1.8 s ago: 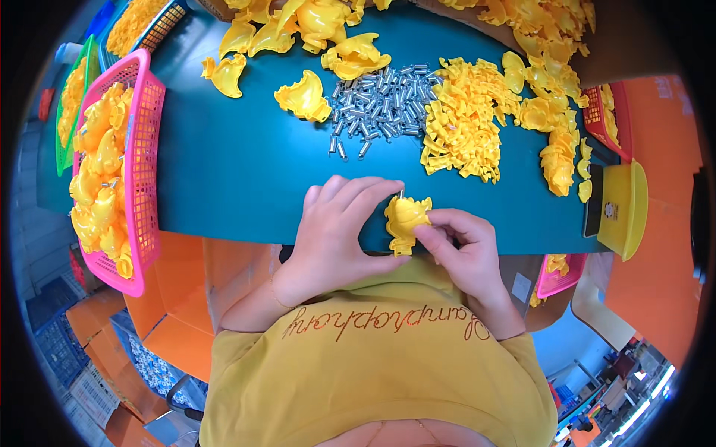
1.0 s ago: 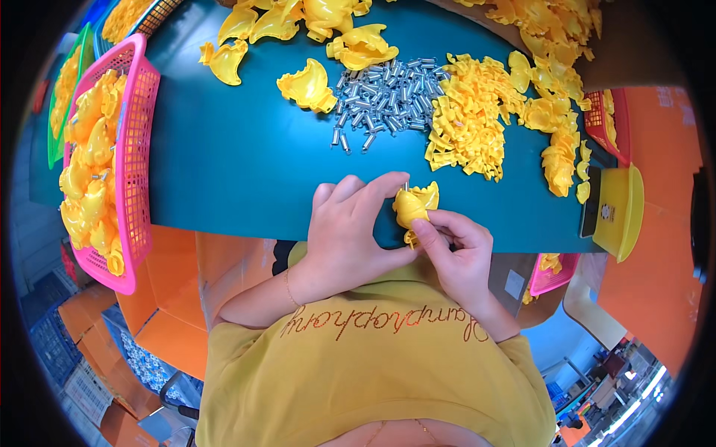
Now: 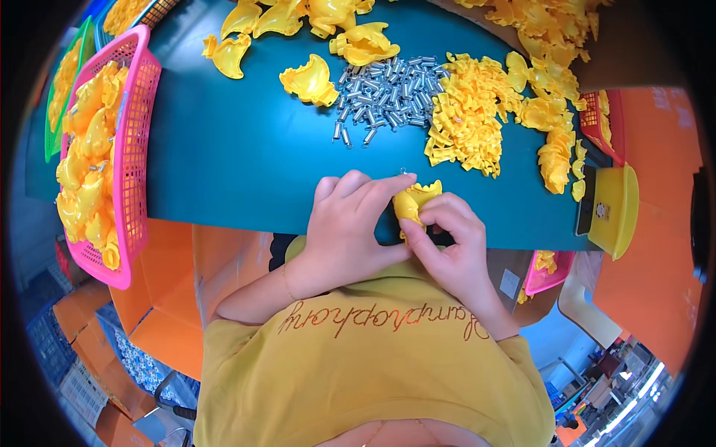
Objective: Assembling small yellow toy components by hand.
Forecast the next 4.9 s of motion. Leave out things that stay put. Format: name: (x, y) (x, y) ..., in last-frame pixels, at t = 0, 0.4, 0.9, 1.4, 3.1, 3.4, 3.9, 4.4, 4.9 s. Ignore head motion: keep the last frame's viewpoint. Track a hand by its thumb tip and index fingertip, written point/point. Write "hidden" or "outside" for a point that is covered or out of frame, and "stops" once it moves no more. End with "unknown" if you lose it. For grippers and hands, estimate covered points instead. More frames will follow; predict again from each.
yellow plastic toy shell half: (416, 205) (405, 205) (410, 211) (410, 206) (411, 216) (412, 216) (415, 209) (421, 227) (401, 217)
yellow plastic toy cover half: hidden hidden (566, 81) (563, 87) (416, 211) (416, 211) (418, 205) (423, 220) (404, 209)
left hand: (407, 235)/(416, 181) (395, 241)/(405, 182) (398, 248)/(410, 184) (403, 243)/(411, 179) (393, 240)/(416, 176) (398, 240)/(418, 174) (399, 232)/(417, 173) (414, 248)/(418, 186) (408, 250)/(413, 193)
right hand: (404, 227)/(417, 225) (392, 240)/(406, 227) (552, 92)/(554, 81) (554, 108)/(554, 99) (414, 253)/(425, 196) (416, 253)/(423, 197) (420, 246)/(427, 189) (427, 252)/(440, 196) (422, 237)/(438, 192)

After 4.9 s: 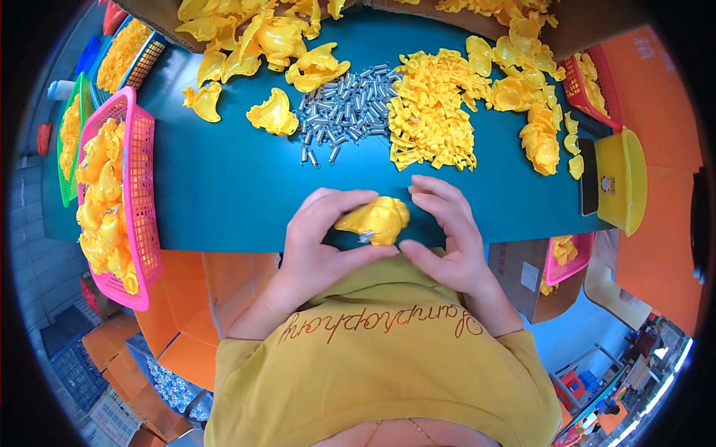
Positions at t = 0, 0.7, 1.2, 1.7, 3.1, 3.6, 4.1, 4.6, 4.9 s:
yellow plastic toy shell half: (375, 225) (396, 219) (68, 216) hidden hidden hidden hidden hidden hidden
yellow plastic toy cover half: (377, 216) (398, 212) (69, 211) hidden hidden hidden hidden hidden hidden
yellow plastic toy shell half: (272, 114) (272, 114) (272, 114) (280, 112) (377, 232) stops
small silver metal pin: hidden hidden hidden hidden (377, 208) (373, 203) (374, 196) (368, 198) (367, 196)
left hand: (389, 255)/(380, 200) (387, 233)/(389, 207) (83, 234)/(72, 219) (302, 144)/(281, 115) (381, 272)/(379, 200) (381, 256)/(372, 196) (374, 266)/(378, 198) (383, 266)/(379, 204) (382, 265)/(377, 206)
right hand: (402, 241)/(409, 194) (405, 233)/(403, 209) (414, 212)/(409, 196) (351, 165)/(336, 154) (390, 214)/(387, 206) (393, 222)/(384, 210) (381, 215)/(383, 198) (427, 166)/(417, 152) (430, 166)/(423, 150)

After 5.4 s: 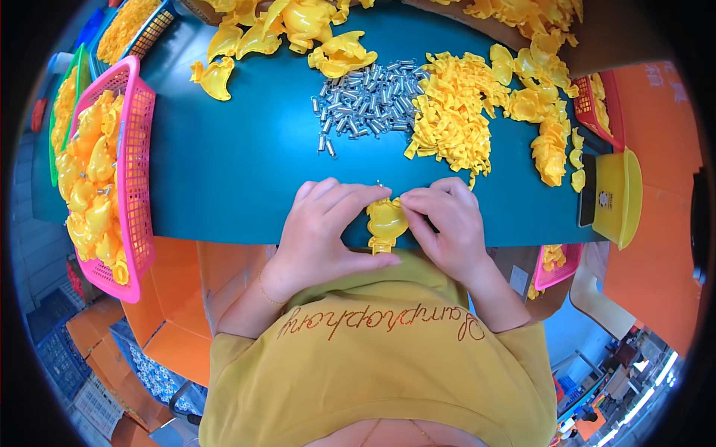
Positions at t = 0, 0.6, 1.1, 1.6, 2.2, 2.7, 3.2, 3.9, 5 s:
yellow plastic toy shell half: (386, 223) (365, 211) (189, 154) (190, 147) stops
yellow plastic toy shell half: (213, 77) (213, 77) (213, 77) (231, 93) (384, 218) (385, 220) (385, 218) (382, 208) (379, 220)
small yellow plastic clip: (397, 200) (439, 194) (469, 191) (414, 220) (398, 196) (395, 195) (392, 193) hidden hidden
small silver metal pin: (379, 187) (355, 176) hidden hidden (176, 135) stops
left hand: (391, 260)/(386, 196) (371, 246)/(362, 183) (207, 174)/(172, 138) (221, 88)/(222, 70) (369, 215)/(368, 191) (385, 257)/(384, 193) (389, 252)/(383, 189) (380, 247)/(377, 177) (379, 262)/(379, 167)
right hand: (408, 209)/(406, 201) (426, 218)/(408, 197) (478, 196)/(476, 184) (419, 223)/(421, 218) (403, 206)/(406, 196) (400, 205)/(405, 198) (418, 217)/(404, 199) (398, 125)/(397, 115) (397, 207)/(389, 177)

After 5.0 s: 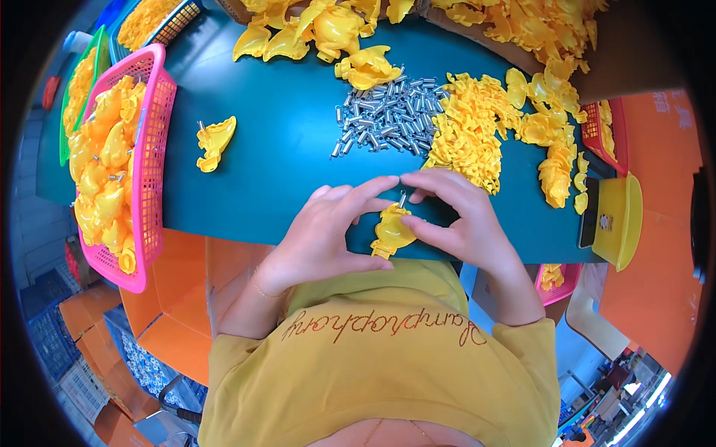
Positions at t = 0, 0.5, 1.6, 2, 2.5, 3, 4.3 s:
yellow plastic toy shell half: (393, 230) (365, 215) (241, 128) stops
yellow plastic toy shell half: (368, 67) (368, 67) (368, 67) (389, 59) (404, 228) stops
small yellow plastic clip: hidden hidden (430, 204) (429, 219) (413, 210) (410, 211) hidden
small silver metal pin: (403, 199) (358, 179) (235, 104) stops
left hand: (387, 271)/(395, 179) (355, 250)/(364, 194) (330, 107)/(337, 83) (374, 57)/(366, 54) (394, 264)/(413, 249) (392, 263)/(411, 250) (399, 261)/(407, 247)
right hand: (409, 219)/(404, 190) (407, 202)/(415, 181) (434, 207)/(436, 196) (425, 234)/(431, 217) (416, 222)/(418, 212) (416, 224)/(417, 213) (428, 182)/(425, 169)

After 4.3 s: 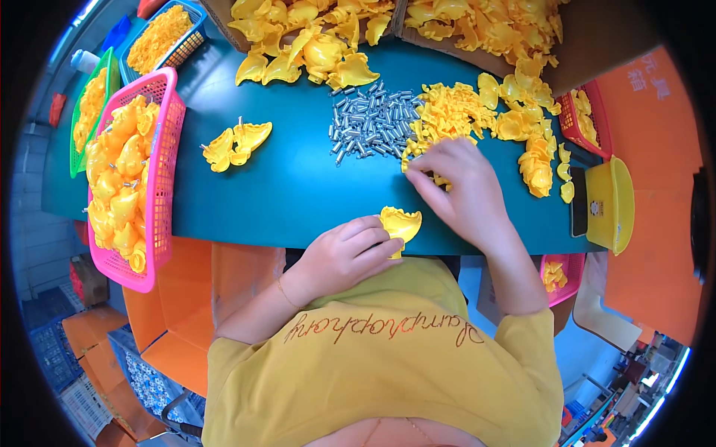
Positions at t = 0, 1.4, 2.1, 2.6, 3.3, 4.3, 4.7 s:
yellow plastic toy shell half: (399, 227) (398, 225) (230, 195) (231, 193) stops
yellow plastic toy shell half: (355, 72) (355, 72) (355, 72) (362, 73) (389, 227) stops
small yellow plastic clip: hidden hidden (417, 177) (409, 212) (397, 208) hidden hidden
small silver metal pin: hidden (398, 198) (218, 176) stops
left hand: (394, 259)/(399, 243) (386, 255)/(395, 246) (231, 211)/(218, 186) (354, 58)/(359, 49) (389, 250)/(391, 200) (388, 258)/(389, 198) (387, 261)/(392, 197)
right hand: (414, 182)/(410, 170) (399, 218)/(398, 207) (426, 184)/(427, 177) (415, 216)/(419, 210) (407, 217)/(409, 210) (403, 173)/(400, 163) (399, 155)/(398, 147)

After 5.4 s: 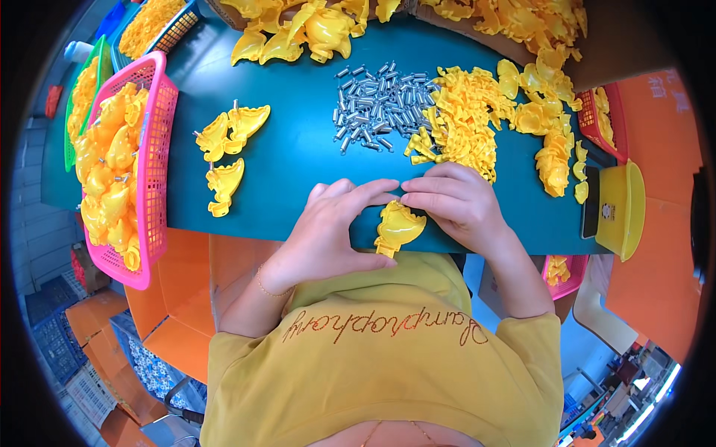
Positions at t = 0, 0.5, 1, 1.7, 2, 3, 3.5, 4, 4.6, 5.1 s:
yellow plastic toy shell half: (398, 228) (397, 229) (310, 193) (280, 180) stops
yellow plastic toy shell half: hidden hidden hidden (297, 30) (313, 39) (406, 235) (402, 232) (401, 230) (397, 220) (401, 219)
small yellow plastic clip: hidden hidden (414, 160) (403, 179) (423, 185) (442, 205) (416, 213) hidden hidden hidden
small silver metal pin: (401, 199) (402, 196) (294, 163) (266, 156) stops
left hand: (384, 266)/(395, 185) (385, 266)/(396, 183) (317, 232)/(309, 179) (292, 33)/(296, 3) (293, 63)/(310, 6) (397, 245)/(410, 213) (406, 259)/(412, 207) (400, 267)/(407, 199) (393, 257)/(391, 180) (395, 257)/(395, 176)
right hand: (420, 207)/(405, 196) (406, 223)/(403, 208) (423, 172)/(423, 161) (414, 193)/(410, 178) (432, 196)/(430, 186) (450, 216)/(451, 207) (421, 222)/(426, 212) (435, 244)/(421, 222) (401, 155)/(402, 146) (398, 145)/(398, 135)

